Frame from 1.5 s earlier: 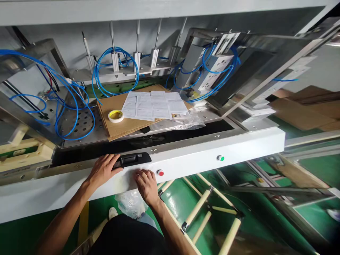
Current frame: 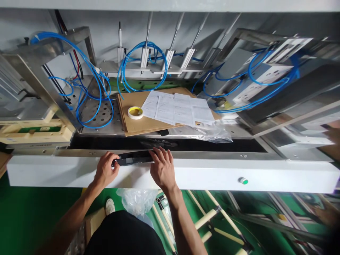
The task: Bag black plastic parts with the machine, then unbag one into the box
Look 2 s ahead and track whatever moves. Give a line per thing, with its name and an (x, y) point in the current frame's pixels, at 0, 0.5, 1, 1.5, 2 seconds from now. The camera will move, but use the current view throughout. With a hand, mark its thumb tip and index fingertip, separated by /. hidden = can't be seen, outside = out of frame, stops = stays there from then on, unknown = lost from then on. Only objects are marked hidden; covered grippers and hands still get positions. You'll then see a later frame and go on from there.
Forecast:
black plastic trim panel: (135, 158) (137, 162) (142, 164) stops
clear plastic bag: (157, 145) (155, 149) (154, 153) (152, 158) (151, 161)
left hand: (114, 161)/(119, 159) (129, 173)/(134, 161) (128, 170)/(134, 161) (127, 162)/(131, 157) (127, 167)/(131, 161)
right hand: (153, 159)/(148, 150) (141, 155)/(140, 157) (139, 171)/(135, 163) (141, 160)/(138, 156) (149, 167)/(146, 160)

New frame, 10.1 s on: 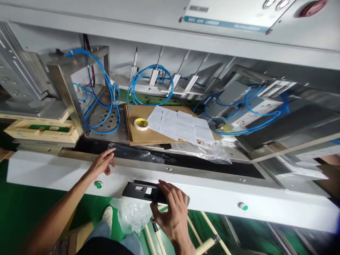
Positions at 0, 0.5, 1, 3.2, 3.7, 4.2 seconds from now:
black plastic trim panel: (155, 193) (141, 185) (142, 187) (60, 136) (56, 128) (53, 120)
left hand: (116, 152)/(115, 150) (114, 152)/(106, 147) (94, 150)/(84, 144) (59, 189)/(73, 186) unknown
right hand: (157, 199)/(154, 183) (143, 192)/(137, 174) (143, 195)/(136, 176) (68, 141)/(67, 129) unknown

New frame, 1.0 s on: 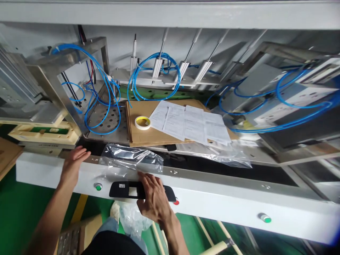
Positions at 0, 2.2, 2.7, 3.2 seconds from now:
black plastic trim panel: (142, 191) (58, 139) (55, 130) (53, 123)
left hand: (91, 153)/(82, 146) (60, 190)/(75, 186) unknown
right hand: (143, 200)/(135, 178) (66, 143)/(64, 131) unknown

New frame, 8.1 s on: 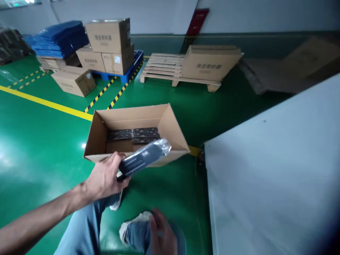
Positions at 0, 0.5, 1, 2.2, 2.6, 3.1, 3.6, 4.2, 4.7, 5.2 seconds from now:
black plastic trim panel: (141, 159) outside outside outside outside outside outside outside outside outside
clear plastic bag: (144, 157) outside outside outside outside outside outside outside outside outside
left hand: (125, 173)/(124, 159) outside outside outside outside outside outside outside outside outside
right hand: (148, 219)/(149, 206) outside outside outside outside outside outside outside outside unknown

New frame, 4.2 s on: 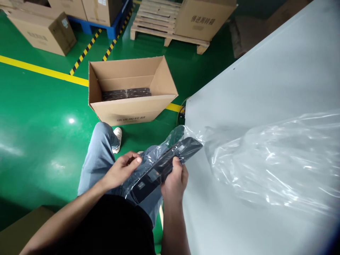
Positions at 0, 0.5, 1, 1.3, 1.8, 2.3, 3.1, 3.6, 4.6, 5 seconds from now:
black plastic trim panel: (165, 169) (163, 180) (152, 177) (145, 176) (149, 177) (150, 186) (161, 170) (162, 178) (160, 185) (169, 169)
clear plastic bag: (161, 163) (157, 174) (150, 168) (143, 167) (143, 171) (141, 179) (152, 163) (146, 170) (141, 172) (154, 154)
left hand: (141, 155)/(139, 162) (133, 145)/(131, 157) (153, 145)/(147, 153) (139, 138)/(136, 147) (145, 138)/(139, 136) (130, 116)/(126, 132) (139, 153)/(133, 165) (132, 149)/(127, 158) (124, 123)/(121, 122) (113, 159)/(121, 163)
right hand: (176, 156)/(169, 154) (180, 161)/(168, 159) unknown

